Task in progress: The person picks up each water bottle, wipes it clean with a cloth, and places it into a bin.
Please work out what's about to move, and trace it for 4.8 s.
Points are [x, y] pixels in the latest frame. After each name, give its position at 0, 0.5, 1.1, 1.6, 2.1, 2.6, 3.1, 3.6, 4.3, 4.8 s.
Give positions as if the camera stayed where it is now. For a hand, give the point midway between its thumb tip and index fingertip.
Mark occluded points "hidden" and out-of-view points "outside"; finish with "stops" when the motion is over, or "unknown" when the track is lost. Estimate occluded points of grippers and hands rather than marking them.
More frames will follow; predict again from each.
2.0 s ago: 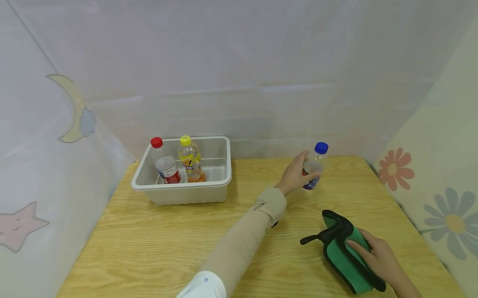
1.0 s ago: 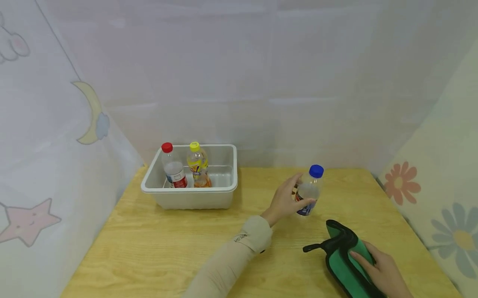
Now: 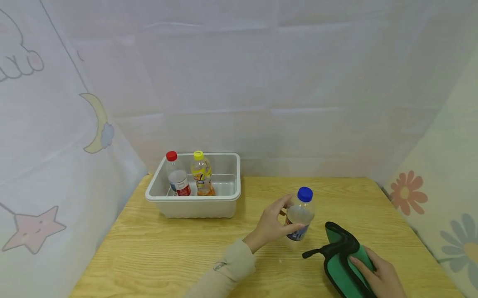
clear bottle with blue cap: [300, 218] [289, 225] [278, 230] [276, 231] stops
green cloth with black trim: [347, 263] [340, 258] [324, 249] [318, 246] [305, 240] [297, 239] [293, 241] [289, 247] [290, 250] [298, 239]
left hand: [304, 212] [293, 218] [283, 222] [279, 221] [278, 209] [281, 214] [281, 213] [278, 212] [276, 209] [275, 210]
right hand: [358, 251] [351, 245] [336, 237] [330, 234] [318, 229] [308, 229] [305, 231] [300, 234] [302, 237] [311, 230]

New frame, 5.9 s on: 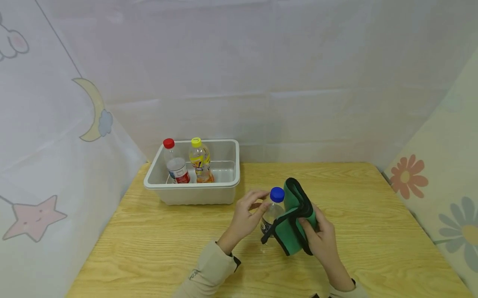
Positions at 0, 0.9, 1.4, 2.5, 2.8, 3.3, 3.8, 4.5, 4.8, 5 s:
green cloth with black trim: [295, 219] [290, 222] [287, 228] [293, 226] [295, 221] [291, 221] [290, 221] [286, 232] [286, 238] [286, 237]
right hand: [308, 210] [301, 214] [296, 219] [302, 218] [305, 214] [301, 212] [299, 213] [295, 221] stops

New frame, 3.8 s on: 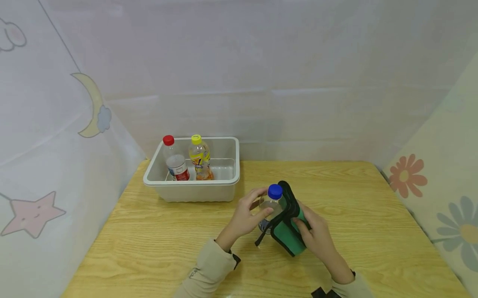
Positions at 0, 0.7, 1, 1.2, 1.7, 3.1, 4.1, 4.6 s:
green cloth with black trim: [289, 219] [285, 230] [284, 236] [285, 235] [286, 237] [296, 218] [290, 219] [290, 222]
right hand: [299, 211] [294, 219] [292, 221] [292, 221] [292, 224] [305, 210] [299, 208] [297, 210]

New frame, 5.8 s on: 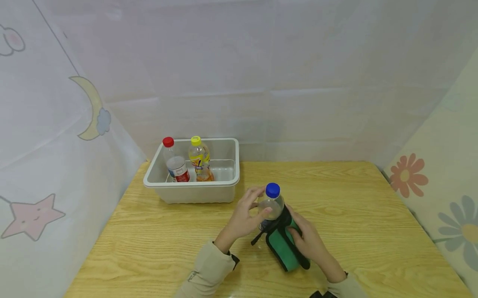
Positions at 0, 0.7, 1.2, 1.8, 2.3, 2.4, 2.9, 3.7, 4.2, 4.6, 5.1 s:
green cloth with black trim: [286, 240] [293, 230] [295, 225] [295, 219] [291, 219] [291, 219] [289, 223] [286, 234] [285, 240] [287, 239] [292, 228]
right hand: [292, 218] [302, 213] [304, 210] [306, 207] [301, 206] [300, 206] [298, 205] [292, 212] [290, 217] [292, 216] [298, 212]

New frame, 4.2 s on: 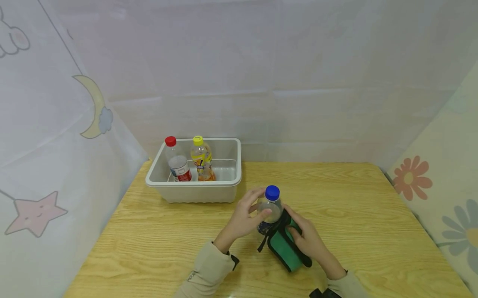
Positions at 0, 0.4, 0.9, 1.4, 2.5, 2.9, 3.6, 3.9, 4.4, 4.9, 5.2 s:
green cloth with black trim: [287, 241] [289, 240] [293, 230] [297, 224] [292, 220] [292, 222] [291, 230] [291, 238] [292, 243] [293, 239] [297, 230]
right hand: [291, 218] [293, 217] [300, 214] [305, 210] [302, 206] [300, 207] [296, 211] [295, 214] [295, 218] [297, 217] [304, 213]

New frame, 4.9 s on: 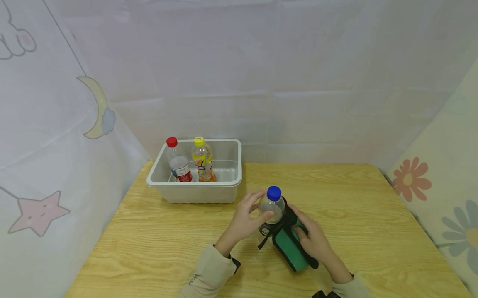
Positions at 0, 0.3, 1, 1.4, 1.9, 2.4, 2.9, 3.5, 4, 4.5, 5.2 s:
green cloth with black trim: [293, 238] [297, 229] [300, 220] [298, 219] [295, 221] [294, 226] [293, 234] [294, 243] [295, 240] [298, 225] [296, 221]
right hand: [297, 217] [303, 213] [309, 204] [306, 204] [302, 204] [299, 206] [297, 210] [296, 216] [297, 216] [305, 208] [305, 207]

